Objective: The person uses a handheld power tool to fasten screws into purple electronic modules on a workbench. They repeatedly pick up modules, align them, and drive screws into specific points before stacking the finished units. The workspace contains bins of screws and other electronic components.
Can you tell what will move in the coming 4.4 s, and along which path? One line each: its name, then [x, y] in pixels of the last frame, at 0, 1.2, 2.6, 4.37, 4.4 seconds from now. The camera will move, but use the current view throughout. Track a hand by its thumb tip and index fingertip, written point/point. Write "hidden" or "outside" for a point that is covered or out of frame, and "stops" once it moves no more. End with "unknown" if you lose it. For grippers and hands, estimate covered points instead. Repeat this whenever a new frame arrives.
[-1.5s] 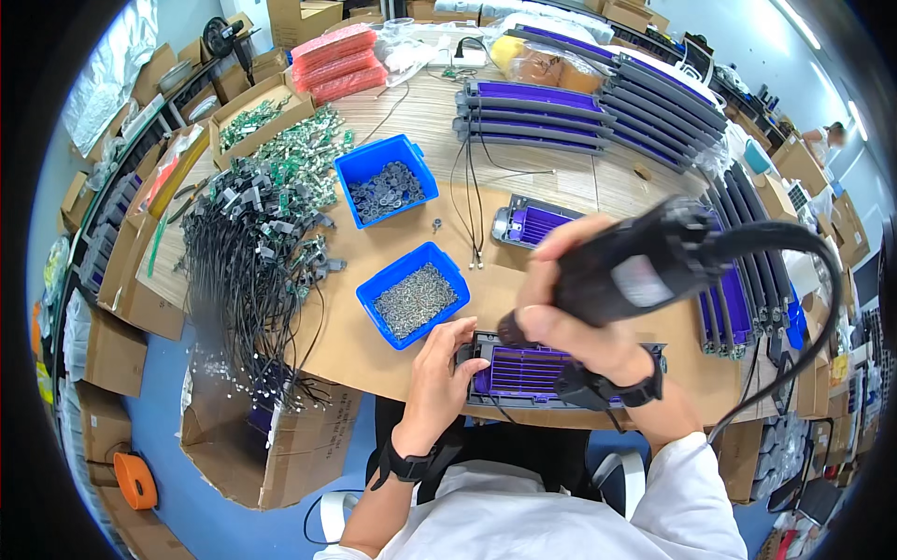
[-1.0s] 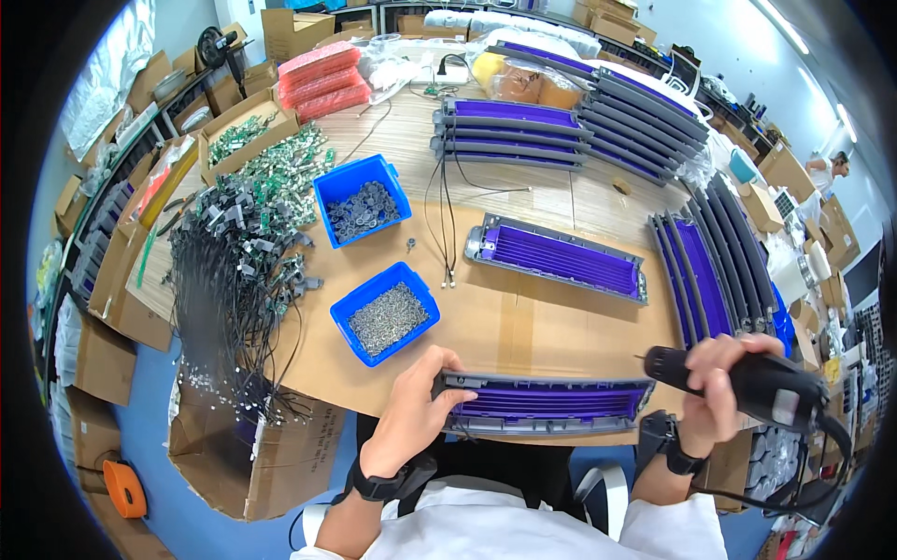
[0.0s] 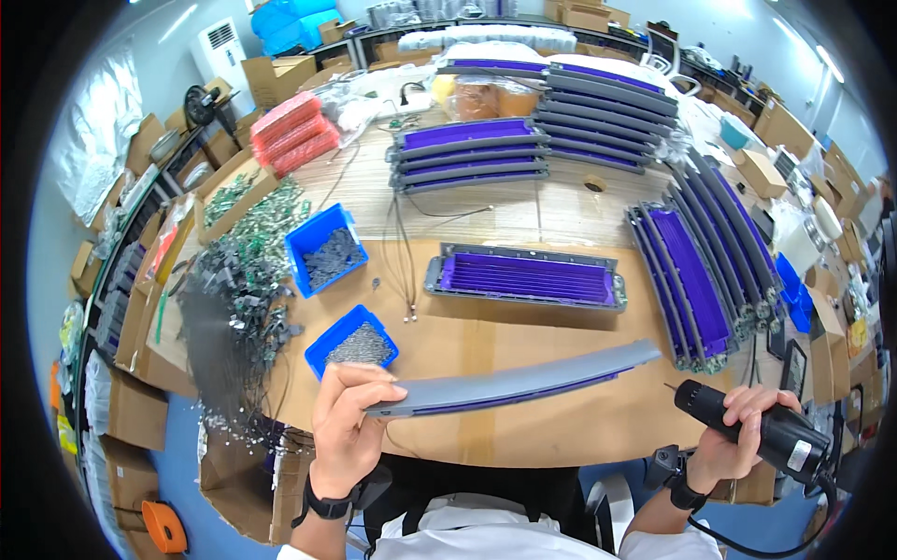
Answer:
black corded electric screwdriver: [754, 428] [729, 398] [726, 377] [684, 295] [683, 296]
purple and grey module with cable: [516, 384] [471, 181] [458, 142] [474, 124] [474, 124]
purple and grey module: [527, 277] [527, 277] [527, 277] [552, 351] [554, 358]
left hand: [398, 405]/[400, 391] [400, 169]/[397, 152] [405, 133]/[397, 136] [498, 388]/[510, 377] [499, 398]/[513, 387]
right hand: [755, 415]/[785, 388] [714, 387]/[740, 363] [705, 371]/[731, 349] [693, 322]/[707, 299] [692, 322]/[705, 299]

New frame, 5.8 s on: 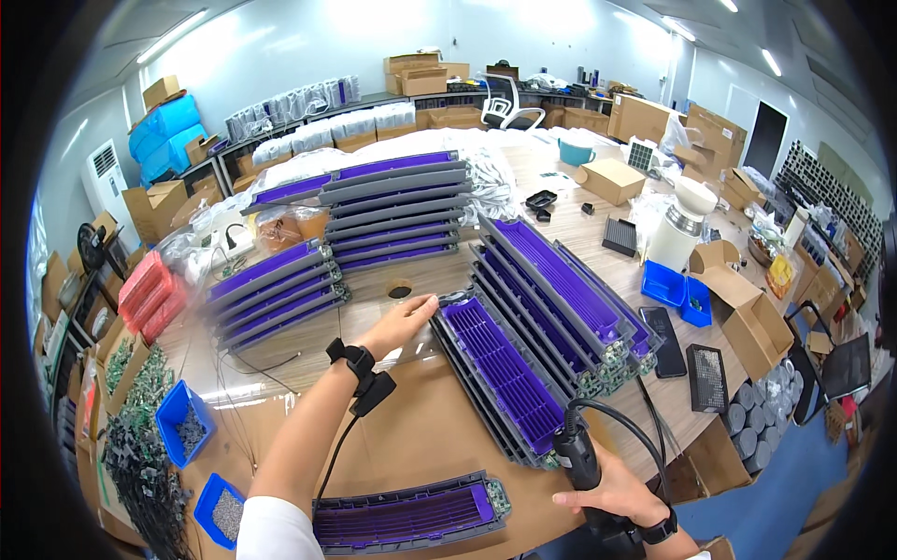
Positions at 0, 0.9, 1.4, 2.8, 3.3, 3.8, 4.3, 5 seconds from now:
black corded electric screwdriver: [586, 476] [520, 422] [460, 389] [397, 425] [396, 493] [427, 556] [422, 551] [395, 557]
purple and grey module: [399, 518] [399, 518] [399, 518] [354, 490] [345, 504] outside stops
purple and grey module: [505, 371] [393, 397] [343, 419] [327, 420] [318, 473] [281, 526] stops
small stack of purple and grey modules: [476, 392] [391, 432] [353, 451] [323, 428] stops
left hand: [436, 304]/[432, 299] [315, 392]/[311, 392] [271, 456]/[269, 449] [322, 527]/[336, 501] outside/[327, 533] [201, 555]/[197, 548] [191, 486]/[179, 485] unknown
right hand: [555, 500]/[568, 440] [485, 437]/[491, 407] [425, 397]/[439, 382] [395, 427]/[370, 409] [435, 489]/[398, 466] [454, 557]/[421, 539] outside/[411, 540] outside/[384, 544]

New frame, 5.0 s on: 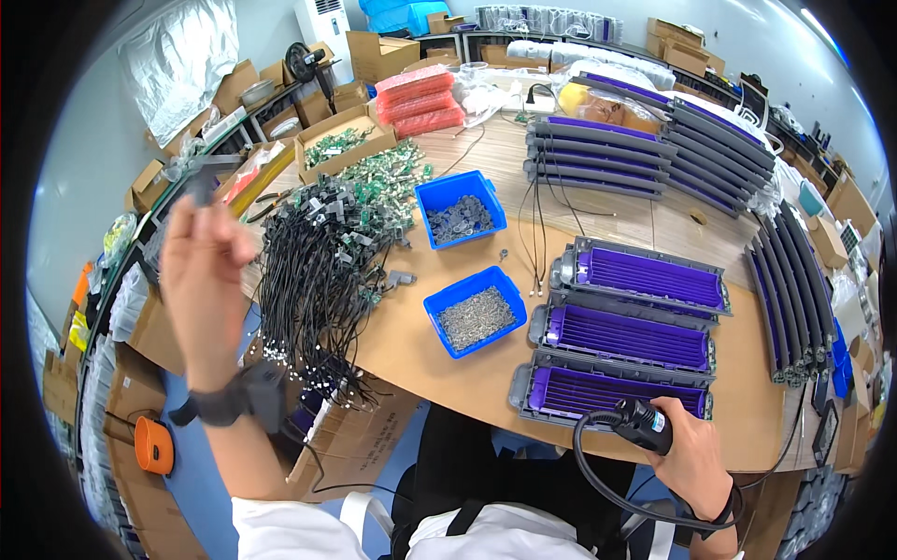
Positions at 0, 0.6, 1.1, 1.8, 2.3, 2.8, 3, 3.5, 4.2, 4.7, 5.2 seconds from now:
black corded electric screwdriver: [646, 426] [684, 362] [593, 344] [549, 336] [553, 350] [542, 357] [531, 362] [546, 347] [545, 344] [529, 343] [521, 345]
grey connector with black cable: [200, 176] [453, 420] [558, 373] [538, 367] [533, 378] [516, 396] [520, 391] [531, 380] [531, 385] [519, 378] [513, 377]
left hand: [204, 214]/[216, 195] [429, 400]/[438, 412] [542, 374]/[549, 370] [529, 380]/[529, 377] [521, 401]/[531, 390] [523, 404]/[524, 395] [525, 397]/[520, 394] [532, 392]/[524, 368] [527, 396]/[533, 368] [520, 388]/[523, 362] [512, 386]/[519, 358]
right hand: [646, 448]/[658, 405] [653, 400]/[679, 354] [575, 391]/[594, 349] [574, 357]/[566, 317] [577, 366]/[565, 332] [571, 368]/[554, 334] [568, 372]/[546, 337] [560, 368]/[560, 335] [566, 373]/[563, 337] [557, 367]/[550, 335] [555, 370]/[540, 337]

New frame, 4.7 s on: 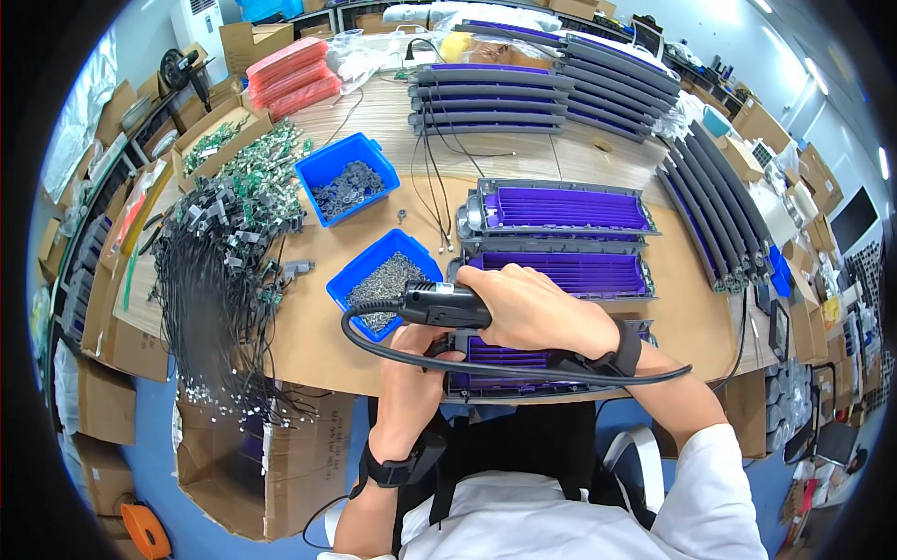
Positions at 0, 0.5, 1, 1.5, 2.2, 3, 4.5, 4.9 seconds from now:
black corded electric screwdriver: [453, 305] [444, 310] [446, 313] [447, 314] [459, 301] [496, 204] [514, 201] [513, 204]
purple and grey module: [547, 367] [547, 367] [547, 367] [547, 367] [547, 367] [513, 363] [505, 359] [507, 356]
left hand: [457, 356]/[452, 327] [447, 356]/[446, 324] [456, 358]/[450, 328] [458, 356]/[450, 327] [458, 358]/[454, 332] [458, 360]/[455, 331] [462, 362]/[429, 296] [462, 364]/[428, 295]
right hand: [490, 324]/[474, 291] [490, 328]/[463, 296] [490, 329]/[464, 296] [491, 330]/[464, 297] [492, 325]/[477, 287] [426, 222]/[448, 171] [457, 207]/[482, 157] [452, 215]/[478, 161]

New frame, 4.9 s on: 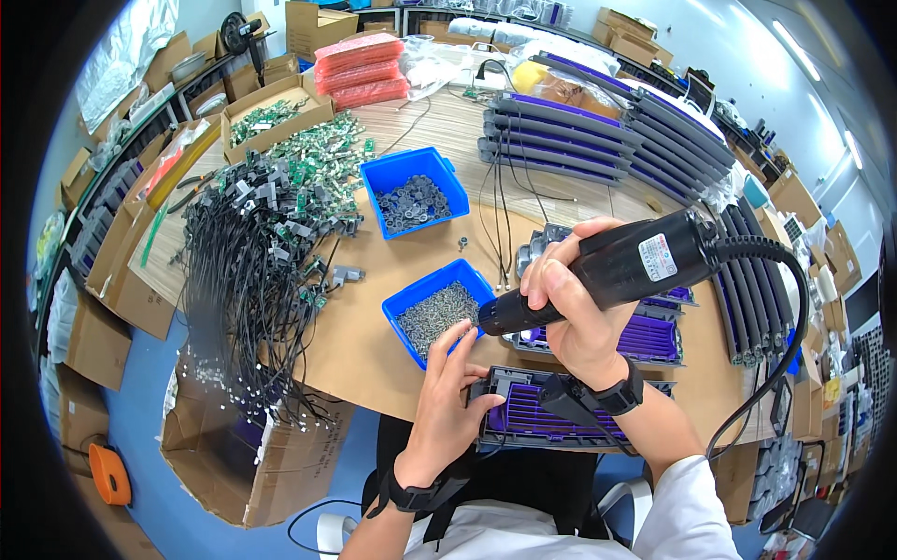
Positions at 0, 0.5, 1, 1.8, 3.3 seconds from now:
black corded electric screwdriver: [603, 270] [608, 268] [605, 271] [603, 274] [643, 275]
left hand: [498, 401]/[481, 330] [498, 399]/[480, 332] [499, 401]/[482, 335] [499, 399]/[483, 336] [496, 400]/[497, 356]
right hand: [544, 269]/[577, 220] [555, 263]/[585, 217] [546, 270]/[576, 220] [530, 280]/[563, 227] [556, 290]/[588, 232]

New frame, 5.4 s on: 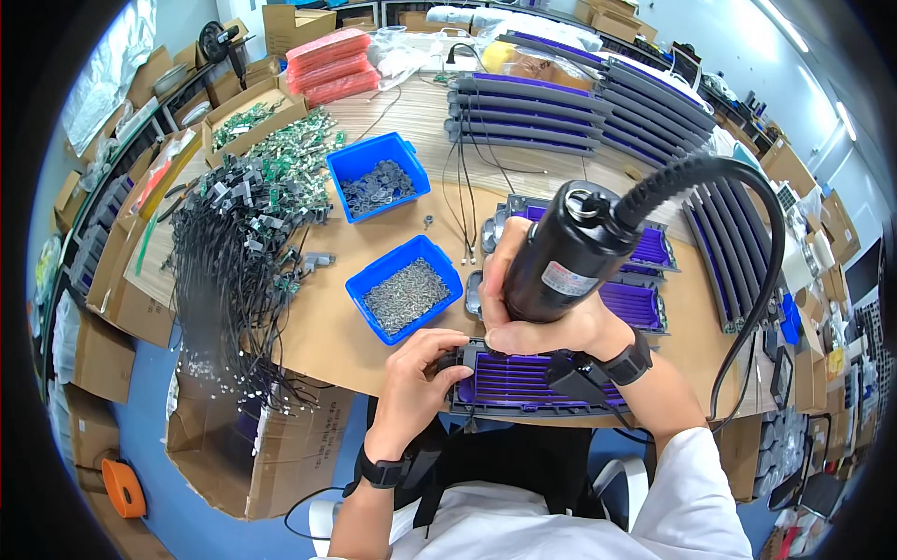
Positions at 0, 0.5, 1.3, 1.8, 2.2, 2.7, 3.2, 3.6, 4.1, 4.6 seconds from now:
black corded electric screwdriver: [563, 259] [544, 281] [545, 220] [517, 226] [538, 219] [545, 216] [547, 220] [575, 245] [552, 279] [540, 283]
left hand: [469, 370]/[465, 339] [465, 370]/[462, 341] [467, 368]/[466, 339] [469, 366]/[468, 338] [468, 369]/[455, 321] [470, 370]/[449, 306] [471, 370]/[455, 311] [469, 367]/[462, 334] stops
right hand: [487, 343]/[497, 278] [470, 351]/[473, 287] [464, 233]/[490, 185] [457, 234]/[478, 190] [475, 222]/[501, 175] [488, 219]/[512, 171] [474, 229]/[499, 180] [475, 279]/[508, 206] [457, 312]/[483, 248] [445, 327]/[466, 265]

